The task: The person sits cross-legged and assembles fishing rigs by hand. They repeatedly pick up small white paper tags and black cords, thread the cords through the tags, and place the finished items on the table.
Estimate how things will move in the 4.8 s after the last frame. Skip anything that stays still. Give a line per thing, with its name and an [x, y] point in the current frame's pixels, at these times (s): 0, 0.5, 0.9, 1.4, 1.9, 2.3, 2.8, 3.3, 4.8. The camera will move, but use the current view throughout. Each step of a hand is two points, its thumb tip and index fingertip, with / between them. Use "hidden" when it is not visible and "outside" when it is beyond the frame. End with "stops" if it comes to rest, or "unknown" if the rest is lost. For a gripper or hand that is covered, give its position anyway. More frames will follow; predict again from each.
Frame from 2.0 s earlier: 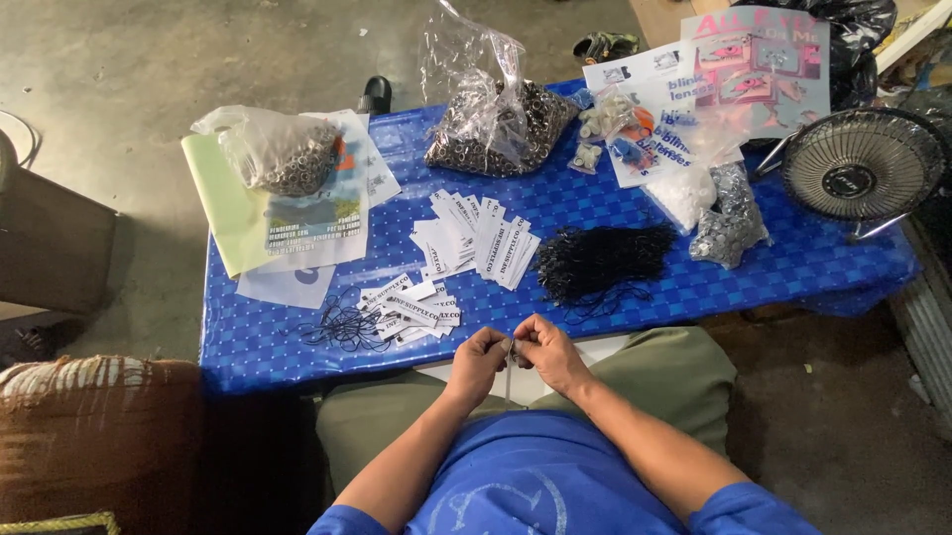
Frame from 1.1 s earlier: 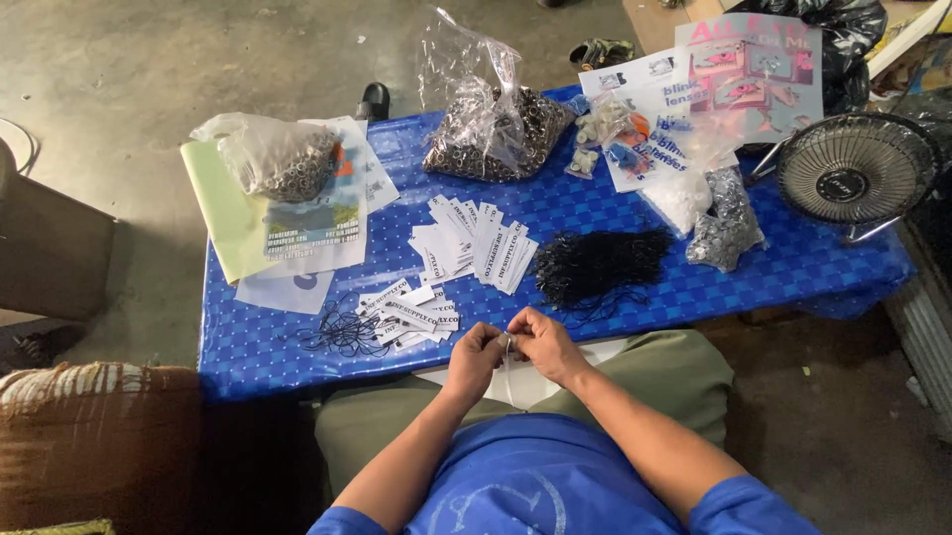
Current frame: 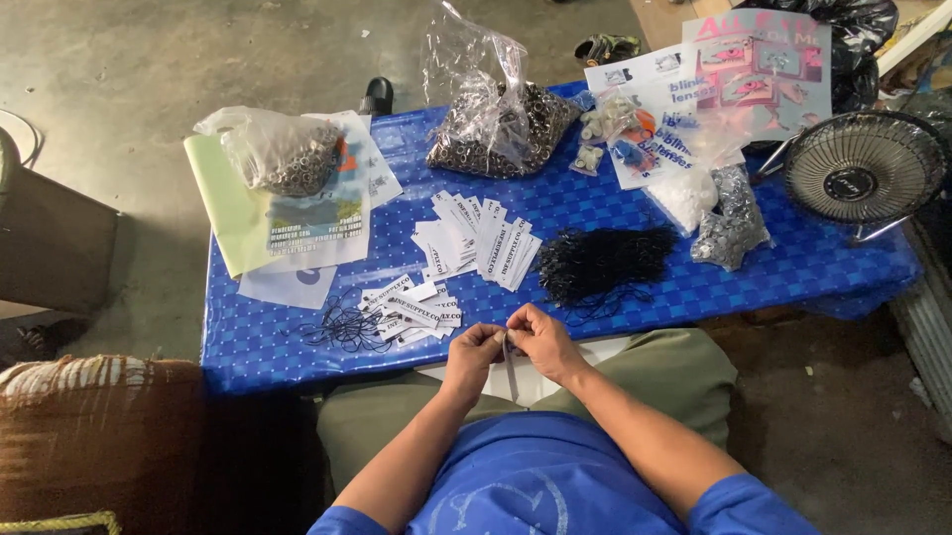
white printed paper tag: [510, 367] [513, 371] [513, 370] [510, 371] [513, 371] [511, 361] [523, 346] [532, 335] [435, 315]
thin black cord: [503, 334] [502, 336] [504, 335] [501, 337] [500, 335] [499, 339] [491, 334] [466, 322] [352, 317]
left hand: [502, 334]/[505, 334] [505, 336]/[506, 335] [502, 336]/[504, 335] [497, 333]/[499, 338] [499, 332]/[502, 340] [497, 334]/[500, 344] [476, 323]/[483, 328] [401, 311]/[402, 315] [310, 315]/[292, 315]
right hand: [510, 333]/[509, 328] [509, 335]/[508, 329] [510, 335]/[508, 327] [507, 335]/[505, 327] [505, 333]/[501, 329] [503, 337]/[499, 333] [509, 333]/[498, 315] [520, 332]/[515, 313] [571, 303]/[567, 291]

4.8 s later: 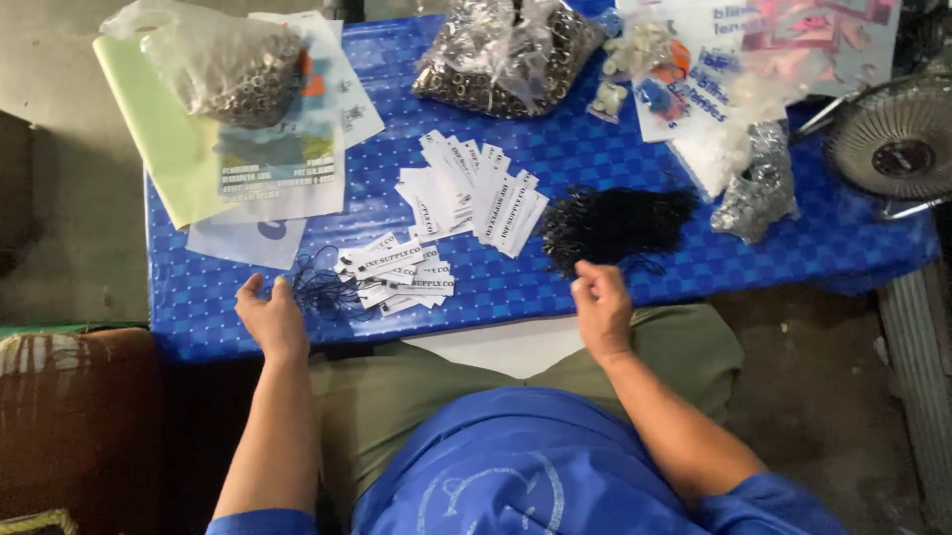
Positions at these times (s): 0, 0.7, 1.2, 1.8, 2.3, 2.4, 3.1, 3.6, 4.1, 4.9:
thin black cord: [574, 267] [563, 281] [522, 304] [530, 313] [523, 317] [522, 321] [509, 319] [517, 280] [539, 297] [547, 292]
left hand: [280, 282]/[259, 280] [453, 294]/[438, 265] [514, 323]/[515, 298] [527, 304]/[523, 298] [521, 334]/[509, 332] [517, 336]/[504, 338] [464, 343]/[465, 342] [484, 292]/[478, 291] [518, 251]/[497, 246] [525, 255]/[505, 252]
right hand: [581, 280]/[579, 268] [561, 303]/[562, 280] [539, 329]/[526, 305] [537, 325]/[534, 322] [537, 311]/[525, 315] [541, 307]/[530, 312] [573, 287]/[565, 290] [558, 285]/[552, 280] [542, 297]/[536, 300] [547, 290]/[540, 298]

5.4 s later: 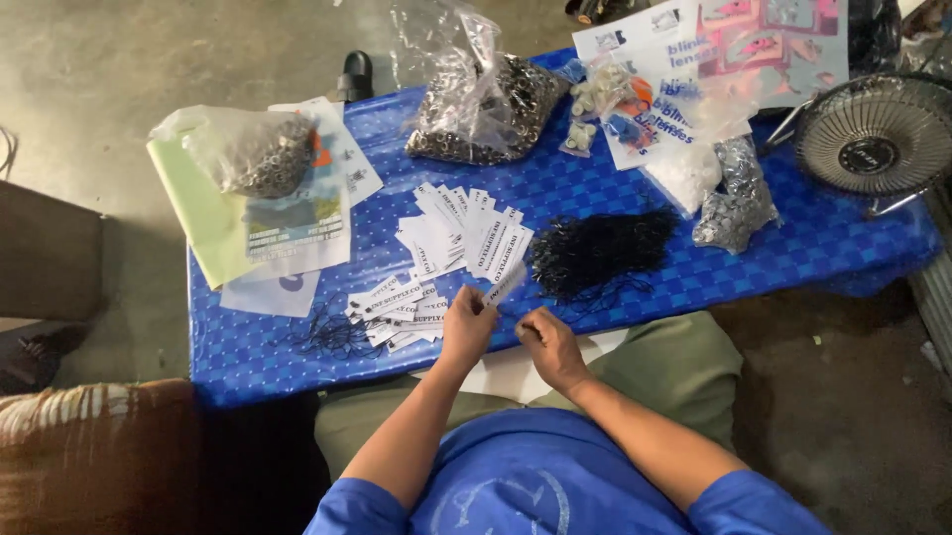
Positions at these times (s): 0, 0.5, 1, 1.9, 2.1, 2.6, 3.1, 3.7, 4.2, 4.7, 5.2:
white printed paper tag: [504, 285] [506, 342] [509, 358] [509, 359] [508, 360] [494, 370] [502, 365] [498, 373] [501, 372] [500, 387] [501, 388]
thin black cord: [521, 327] [514, 334] [503, 356] [512, 350] [510, 351] [511, 346] [512, 351] [514, 353] [514, 352] [507, 356] [506, 354]
left hand: [489, 311]/[485, 307] [499, 336]/[499, 325] [454, 309]/[449, 305] [507, 357]/[515, 346] [507, 355]/[513, 344] [501, 348]/[507, 338] [507, 351]/[514, 341] [509, 361]/[515, 347] [508, 361]/[513, 349] [504, 355]/[505, 352] [499, 351]/[502, 354]
right hand: [520, 329]/[520, 332] [516, 337]/[513, 344] [505, 356]/[504, 361] [511, 356]/[511, 365] [512, 354]/[512, 365] [509, 348]/[511, 360] [507, 352]/[512, 365] [515, 352]/[517, 363] [520, 344]/[520, 355] [511, 350]/[512, 362] [508, 346]/[509, 359]

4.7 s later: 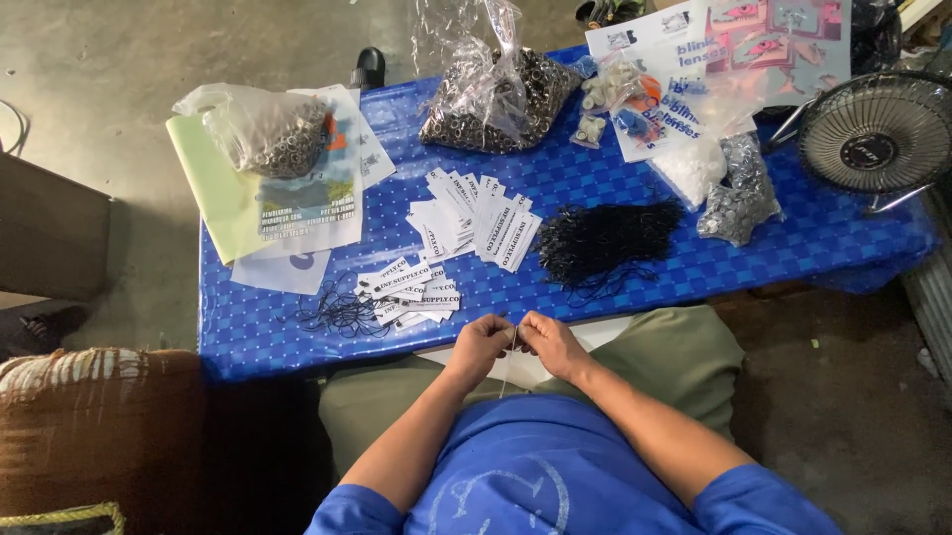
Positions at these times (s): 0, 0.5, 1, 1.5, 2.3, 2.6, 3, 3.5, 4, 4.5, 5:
white printed paper tag: [507, 364] [508, 365] [513, 357] [515, 362] [535, 336] [534, 322] [539, 318] [546, 309] [540, 315] [519, 307] [517, 313]
thin black cord: [515, 334] [514, 332] [515, 333] [512, 331] [502, 317] [495, 313] [491, 309] [519, 324] [501, 312] [468, 304] [460, 305]
left hand: [511, 334]/[513, 332] [508, 329]/[510, 333] [510, 333]/[512, 335] [507, 326]/[510, 337] [474, 305]/[481, 308] [468, 304]/[466, 308] [461, 300]/[458, 307] [510, 347]/[506, 349] [469, 306]/[475, 318] [441, 298]/[451, 305] [434, 296]/[444, 303]
right hand: [520, 328]/[520, 339] [516, 324]/[517, 337] [520, 326]/[520, 338] [513, 329]/[516, 337] [522, 329]/[517, 323] [525, 330]/[517, 317] [532, 327]/[523, 322] [539, 312]/[532, 304] [529, 323]/[529, 308] [530, 318]/[521, 309] [527, 329]/[518, 306]

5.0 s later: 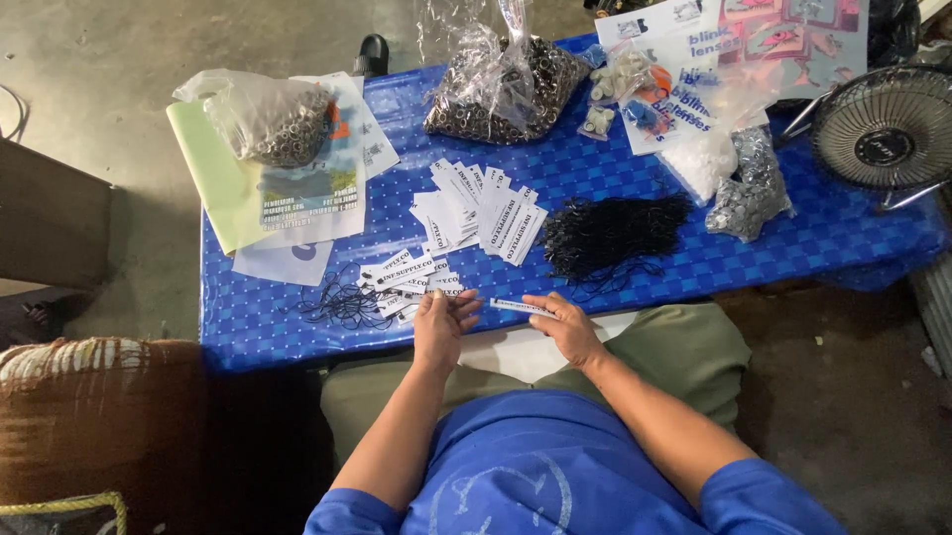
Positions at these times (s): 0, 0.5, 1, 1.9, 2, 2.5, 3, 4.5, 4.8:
white printed paper tag: [522, 308] [517, 306] [483, 294] [406, 251] stops
thin black cord: [464, 299] [449, 300] [391, 294] [353, 267] hidden hidden hidden hidden hidden
thin black cord: hidden hidden hidden [605, 262] [593, 274] [563, 282] [542, 289] [521, 323] [520, 322]
left hand: [438, 289]/[448, 296] [427, 297]/[429, 305] [338, 293]/[344, 295] [381, 275]/[342, 251] [435, 273]/[397, 260] [513, 354]/[516, 321] [514, 354]/[516, 321] [524, 339]/[515, 307] [529, 334]/[526, 318]
right hand: [532, 323]/[523, 300] [538, 306]/[529, 295] [509, 289]/[501, 275] [612, 268]/[612, 258] [602, 275]/[600, 267] [558, 308]/[561, 278] [546, 313]/[541, 285] [529, 318]/[529, 323] [522, 331]/[521, 331]

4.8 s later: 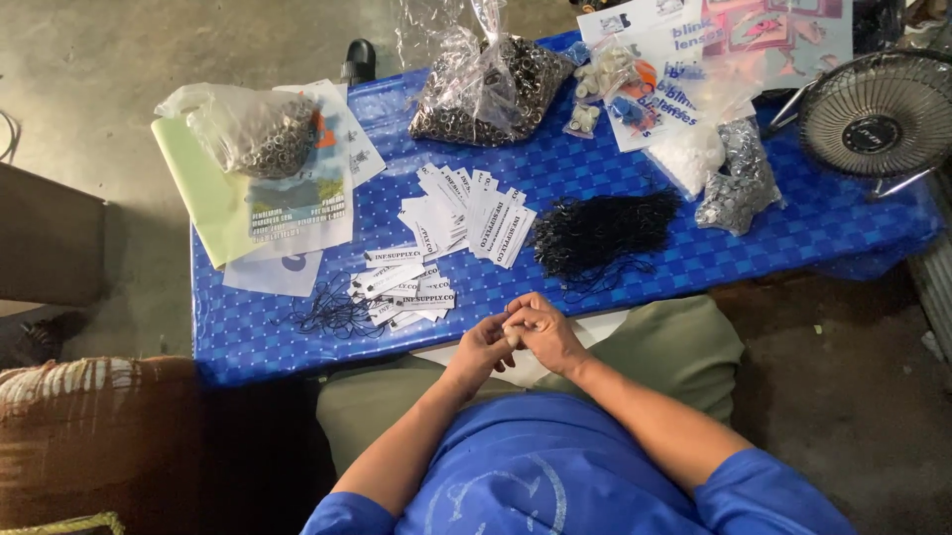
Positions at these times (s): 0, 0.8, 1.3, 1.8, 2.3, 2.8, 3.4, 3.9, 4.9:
thin black cord: [506, 322] [495, 323] [504, 318] [496, 328] [492, 317] [494, 306] [501, 323] [508, 326] [497, 300]
left hand: [515, 334]/[512, 318] [475, 308]/[490, 307] [492, 314]/[524, 336] [496, 324]/[501, 309] [461, 318]/[458, 305] [447, 326]/[449, 316] [487, 327]/[472, 302] [505, 341]/[500, 327] [444, 315]/[452, 325]
right hand: [509, 331]/[507, 331] [512, 325]/[502, 328] [516, 299]/[505, 294] [505, 350]/[498, 353] [530, 320]/[519, 313] [546, 300]/[537, 294] [519, 327]/[506, 322] [525, 320]/[515, 314] [551, 294]/[546, 290]

